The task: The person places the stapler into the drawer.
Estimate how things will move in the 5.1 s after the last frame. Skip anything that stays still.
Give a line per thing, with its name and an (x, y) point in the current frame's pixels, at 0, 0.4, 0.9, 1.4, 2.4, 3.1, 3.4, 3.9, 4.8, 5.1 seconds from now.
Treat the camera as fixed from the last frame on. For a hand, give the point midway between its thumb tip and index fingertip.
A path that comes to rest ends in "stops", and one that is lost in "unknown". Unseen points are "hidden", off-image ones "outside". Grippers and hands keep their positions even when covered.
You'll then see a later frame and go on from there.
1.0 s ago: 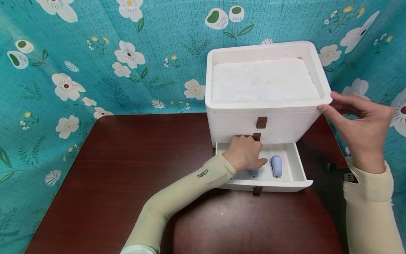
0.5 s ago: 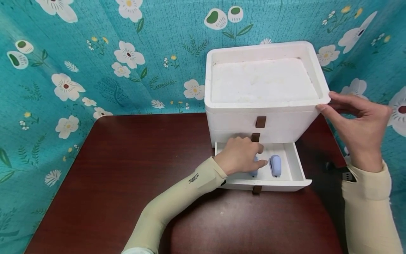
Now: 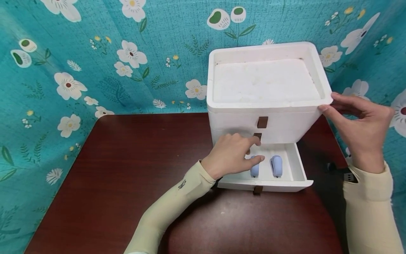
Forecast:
small light blue stapler: (254, 168) (254, 168) (254, 168) (254, 168) (254, 168) (254, 168) (254, 168) (251, 159) hidden hidden
white plastic drawer with brown pull tab: (261, 174) (261, 174) (261, 174) (261, 174) (261, 174) (259, 173) (259, 173) (257, 166) (256, 150) (255, 148)
left hand: (264, 153) (253, 149) (240, 146) (227, 147) (217, 168) (218, 181) (217, 182) (217, 173) (219, 150) (218, 144)
right hand: (332, 98) (333, 98) (332, 99) (332, 107) (305, 171) (310, 185) (311, 186) (306, 178) (304, 150) (303, 143)

